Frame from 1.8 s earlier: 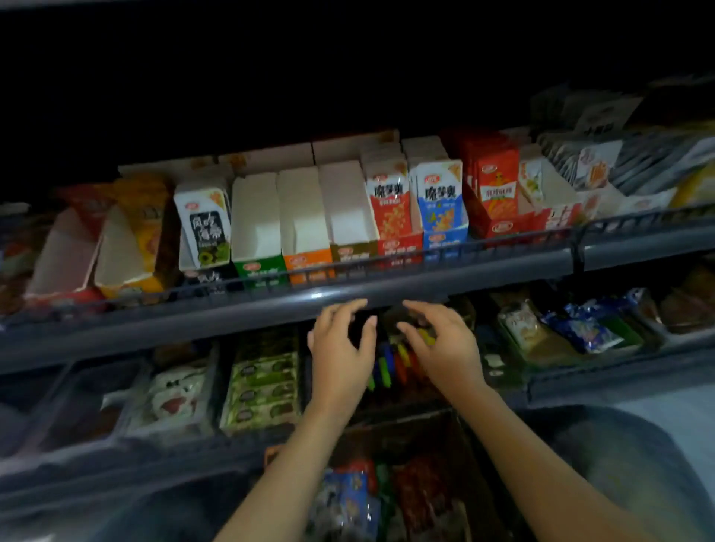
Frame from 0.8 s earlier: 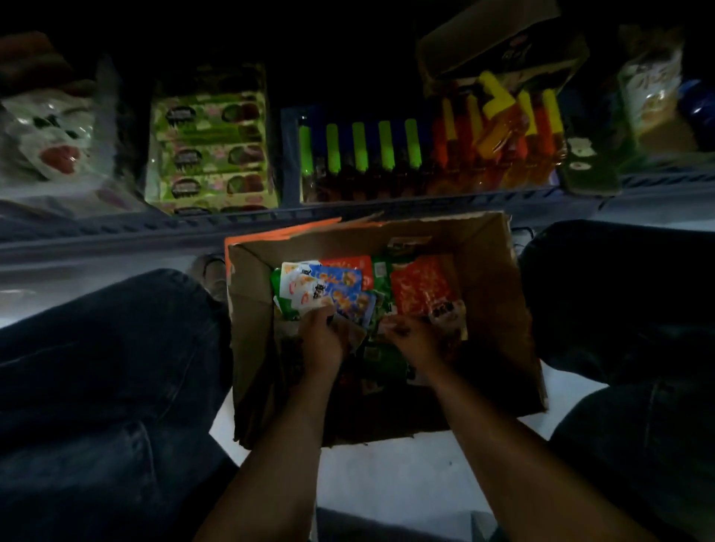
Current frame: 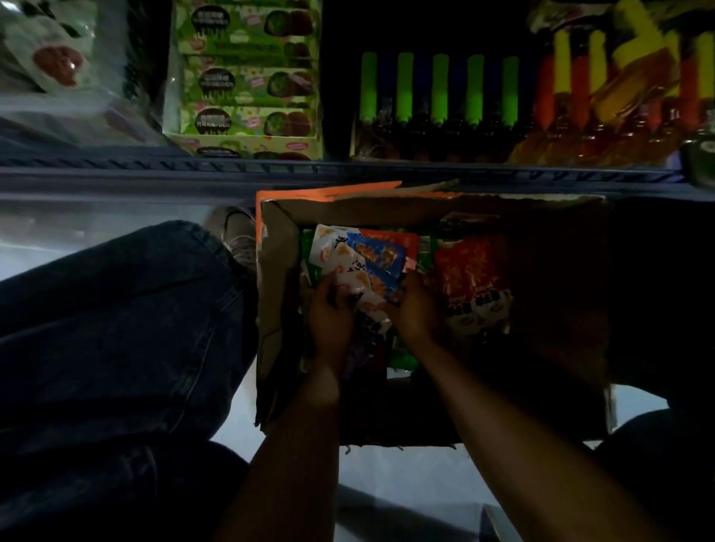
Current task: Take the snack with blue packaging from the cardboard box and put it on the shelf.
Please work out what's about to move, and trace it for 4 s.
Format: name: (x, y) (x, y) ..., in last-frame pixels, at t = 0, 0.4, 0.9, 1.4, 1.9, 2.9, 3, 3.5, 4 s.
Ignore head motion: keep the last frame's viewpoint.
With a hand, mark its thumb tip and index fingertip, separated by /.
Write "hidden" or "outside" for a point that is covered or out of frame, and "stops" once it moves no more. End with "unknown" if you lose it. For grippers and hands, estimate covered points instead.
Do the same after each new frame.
bunch of blue and white snack packets: (371, 293) (368, 297) (408, 291) (617, 422) hidden hidden hidden hidden hidden
left hand: (341, 285)/(334, 275) (340, 286)/(336, 276) (377, 275)/(371, 270) (515, 302)/(495, 277) outside outside outside unknown
right hand: (376, 305)/(396, 283) (372, 299)/(383, 282) (433, 274)/(434, 271) (571, 252)/(558, 246) outside outside outside unknown

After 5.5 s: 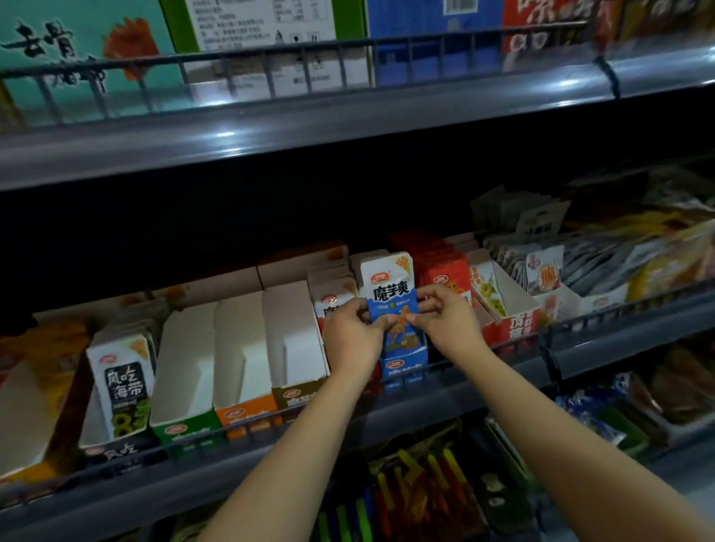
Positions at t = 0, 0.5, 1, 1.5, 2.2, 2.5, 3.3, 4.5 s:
left hand: (394, 312)/(382, 308) (403, 330)/(358, 272) (394, 331)/(374, 277) (375, 419)/(358, 374) outside outside outside outside
right hand: (404, 314)/(409, 299) (402, 319)/(413, 306) (402, 330)/(417, 320) (400, 426)/(406, 406) outside outside outside outside

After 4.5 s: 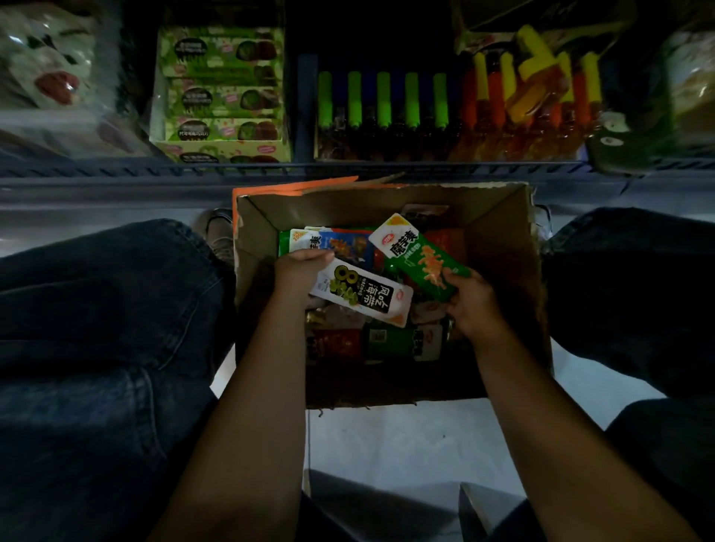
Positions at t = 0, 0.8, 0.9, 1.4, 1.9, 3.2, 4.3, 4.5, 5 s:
blue and white snack packet: (335, 245) (335, 245) (335, 245) (335, 245) (333, 245) (371, 210) outside outside hidden
red and white snack packet: (368, 238) (368, 238) (368, 238) (368, 238) (373, 235) (372, 294) outside outside hidden
black and white seaweed snack packet: (361, 292) (356, 265) (359, 258) (385, 267) (384, 267) (479, 219) outside outside hidden
green and white snack packet: (420, 258) (402, 265) (394, 276) (407, 299) (404, 291) (531, 255) outside outside hidden
left hand: (333, 256)/(330, 254) (368, 293)/(362, 276) (374, 289)/(369, 273) (389, 299)/(383, 290) (330, 253)/(335, 264) (335, 191)/(335, 180) outside outside unknown
right hand: (441, 272)/(444, 265) (412, 289)/(414, 278) (403, 292)/(406, 281) (402, 276)/(402, 271) (400, 268)/(406, 263) (517, 218)/(510, 199) outside outside unknown

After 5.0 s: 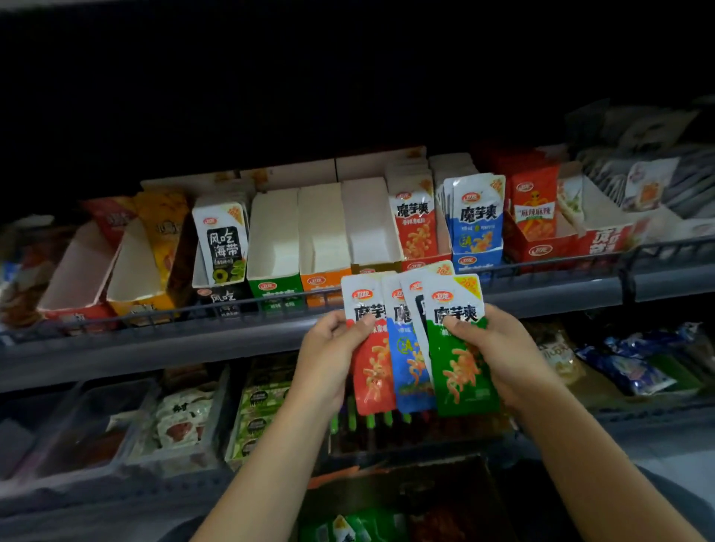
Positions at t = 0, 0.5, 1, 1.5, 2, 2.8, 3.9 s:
blue and white snack packet: (409, 344) (466, 235) (463, 239) (452, 253) (372, 262) (332, 188) (475, 191)
red and white snack packet: (371, 344) (404, 177) (418, 221) (410, 216) stops
black and white seaweed snack packet: (421, 318) (484, 210) (480, 223) (471, 234) (399, 246) (433, 196) (497, 231)
green and white snack packet: (459, 345) (523, 242) (514, 252) (503, 262) (430, 267) (460, 231) (528, 256)
left hand: (374, 320)/(371, 317) (397, 143)/(389, 141) (415, 190)/(405, 163) (434, 188)/(436, 182) (357, 238)/(359, 238) (318, 151)/(322, 159) (462, 161)/(461, 163)
right hand: (446, 319)/(439, 309) (510, 213)/(515, 204) (504, 226)/(504, 217) (492, 236)/(489, 225) (420, 245)/(418, 233) (453, 204)/(455, 191) (519, 232)/(517, 223)

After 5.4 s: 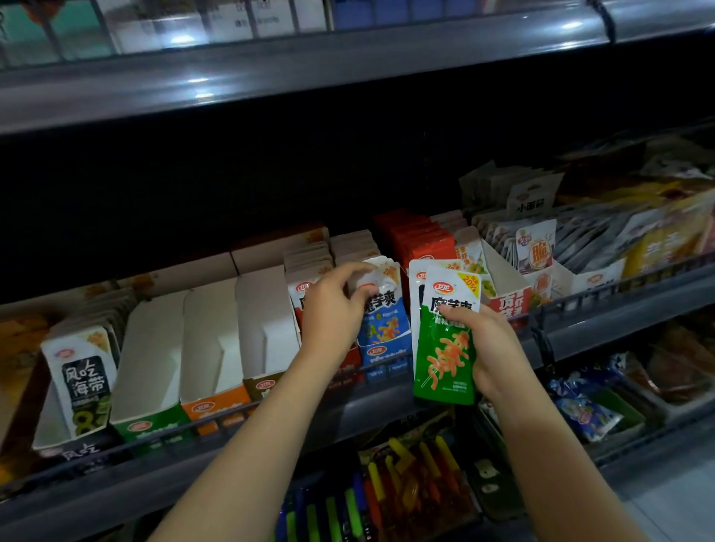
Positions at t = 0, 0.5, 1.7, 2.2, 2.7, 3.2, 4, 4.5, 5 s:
black and white seaweed snack packet: (419, 307) (388, 307) (30, 353) (87, 384) (83, 374) stops
green and white snack packet: (447, 336) (423, 337) (216, 357) (208, 360) (153, 290) (170, 301) (188, 318) (168, 326) (168, 326)
left hand: (372, 279)/(368, 258) (373, 283)/(363, 258) outside (75, 373)/(58, 335) (102, 365)/(107, 343) (153, 397)/(152, 412) (150, 395)/(149, 413) (147, 449)/(156, 439) outside
right hand: (437, 310)/(435, 300) (413, 312)/(406, 300) (189, 327)/(188, 323) (180, 331)/(185, 325) (144, 271)/(145, 252) (148, 291)/(167, 268) (175, 274)/(187, 272) (174, 354)/(178, 339) outside

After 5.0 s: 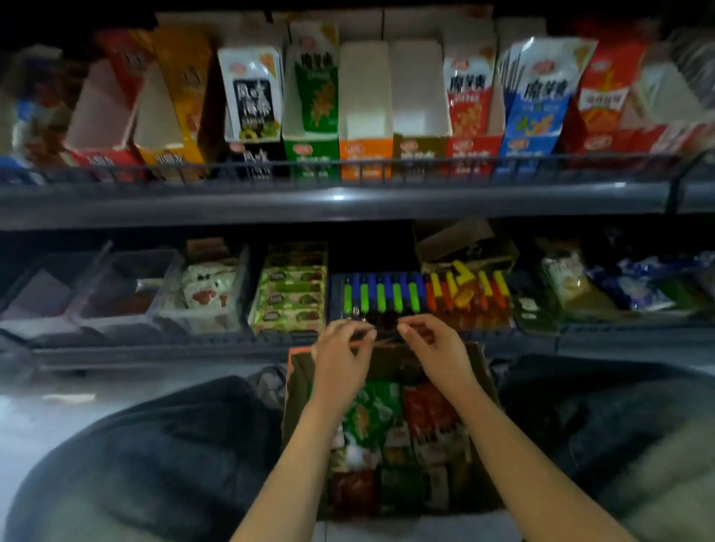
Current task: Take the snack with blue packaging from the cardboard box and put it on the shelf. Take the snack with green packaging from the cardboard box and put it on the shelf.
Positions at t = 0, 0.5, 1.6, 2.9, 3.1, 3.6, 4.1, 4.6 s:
bunch of green and white snack packets: (371, 413) (371, 413) (361, 400) (445, 297) (450, 286) (445, 274) (465, 266) (475, 257)
green and white snack packet: hidden (327, 392) (335, 403) (406, 289) (411, 282) (407, 261) (407, 263) (388, 270)
left hand: (373, 330)/(377, 330) (360, 404)/(360, 406) (347, 412)/(346, 421) (397, 280)/(398, 283) (385, 255)/(391, 264) (359, 219)/(400, 250) (389, 244)/(397, 255) (395, 264)/(389, 215)
right hand: (401, 325)/(397, 321) (399, 401)/(399, 404) (353, 421)/(361, 421) (433, 294)/(431, 294) (436, 282)/(440, 287) (441, 270)/(446, 278) (467, 257)/(469, 259) (476, 245)/(473, 247)

